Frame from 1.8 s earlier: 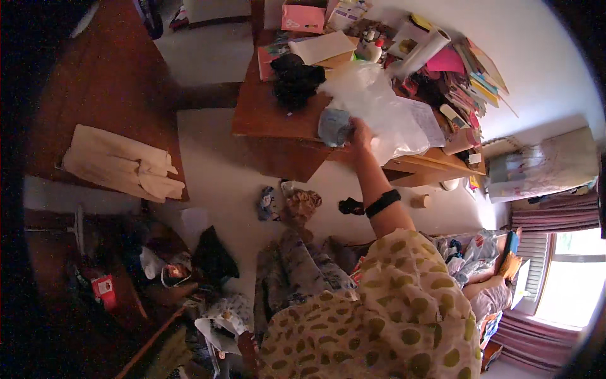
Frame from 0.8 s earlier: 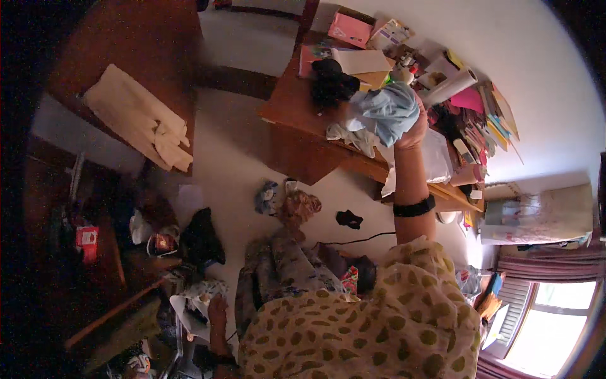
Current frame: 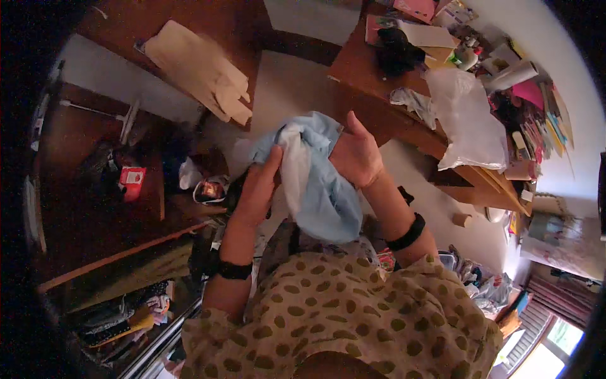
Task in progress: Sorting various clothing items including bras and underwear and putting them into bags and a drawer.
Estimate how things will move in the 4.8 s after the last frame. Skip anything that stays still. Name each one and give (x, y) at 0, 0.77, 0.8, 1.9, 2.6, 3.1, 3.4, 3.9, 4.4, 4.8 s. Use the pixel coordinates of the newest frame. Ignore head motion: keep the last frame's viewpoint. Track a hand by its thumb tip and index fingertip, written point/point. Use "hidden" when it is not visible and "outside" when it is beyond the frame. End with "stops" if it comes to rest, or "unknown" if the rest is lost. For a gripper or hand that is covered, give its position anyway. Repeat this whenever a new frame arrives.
light blue underwear: (315, 175) (303, 156) (304, 156) (363, 233) (377, 232) (390, 238) (380, 251) (368, 243) (379, 254) (383, 253)
left hand: (275, 145)/(287, 147) (264, 133)/(275, 141) (263, 132)/(275, 139) (347, 193)/(358, 203) (365, 176)/(384, 201) (374, 178)/(387, 203) (388, 229)/(384, 224) (387, 215)/(388, 222) (387, 230)/(394, 237) (403, 228)/(400, 233)
right hand: (353, 110)/(313, 116) (355, 149)/(347, 146) (362, 150)/(354, 147) (403, 226)/(397, 217) (415, 243)/(412, 233) (433, 254)/(422, 239) (430, 251)/(411, 243) (370, 260)/(377, 239) (408, 242)/(410, 235) (404, 260)/(404, 252)

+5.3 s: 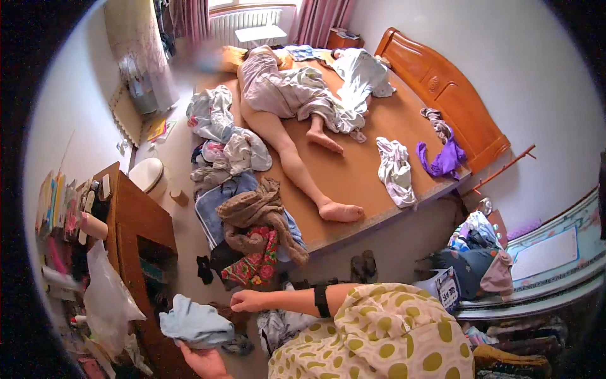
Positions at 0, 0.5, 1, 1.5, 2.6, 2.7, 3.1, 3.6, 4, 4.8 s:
light blue underwear: (195, 322) (224, 310) (330, 280) (385, 210) (369, 221) (375, 219) (383, 218) (361, 235) (367, 225) (378, 202)
left hand: (176, 341)/(179, 326) (230, 316)/(211, 307) (295, 255)/(298, 243) (355, 270)/(360, 260) (333, 250)/(324, 252) (347, 258)/(342, 251) (332, 243)/(330, 241) (321, 241)/(318, 241) (345, 250)/(343, 247) (380, 268)/(372, 259)
right hand: (233, 309)/(233, 307) (242, 333)/(229, 301) (354, 235)/(322, 256) (408, 175)/(392, 170) (378, 195)/(374, 193) (397, 187)/(386, 188) (412, 185)/(402, 182) (377, 208)/(366, 208) (375, 207)/(364, 204) (419, 180)/(402, 172)

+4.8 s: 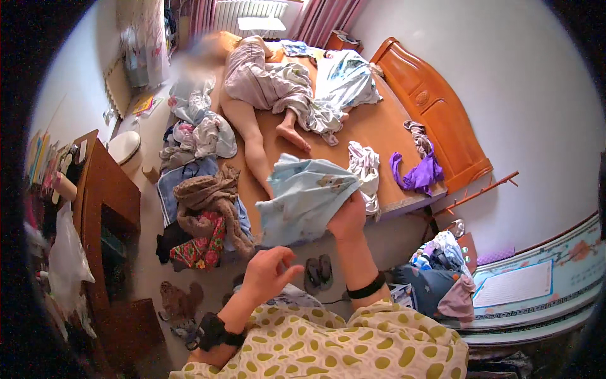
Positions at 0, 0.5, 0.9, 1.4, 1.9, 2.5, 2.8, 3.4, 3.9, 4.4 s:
light blue underwear: (303, 198) (326, 197) (316, 211) (300, 216) (285, 233) (351, 214) (356, 239) (333, 247) (348, 25) (291, 62)
left hand: (298, 269)/(290, 258) (275, 256)/(272, 252) (258, 229)/(251, 222) (247, 212)/(252, 205) (234, 213)/(241, 209) (225, 236)/(231, 235) (201, 255)/(207, 254) (200, 279)/(205, 278) stops
right hand: (355, 180)/(334, 168) (370, 177)/(349, 162) (374, 188)/(357, 176) (355, 196)/(341, 187) (352, 210)/(337, 210) (377, 207)/(376, 206) (378, 239)/(379, 240) (347, 215)/(351, 219) (366, 73)/(364, 74) (333, 185)/(331, 188)

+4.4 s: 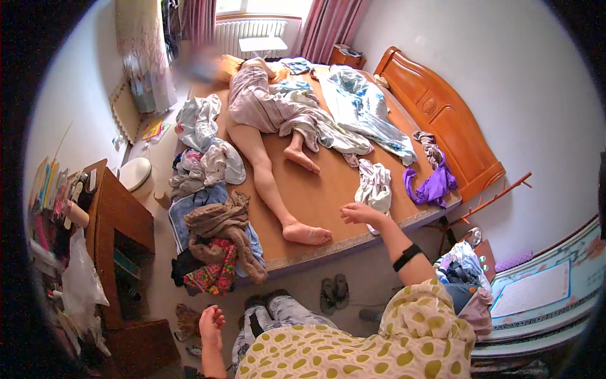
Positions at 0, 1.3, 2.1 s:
left hand: (209, 308)/(214, 307) (202, 364)/(205, 361) outside
right hand: (342, 211)/(341, 213) (271, 267)/(271, 271) (158, 300)/(162, 303)

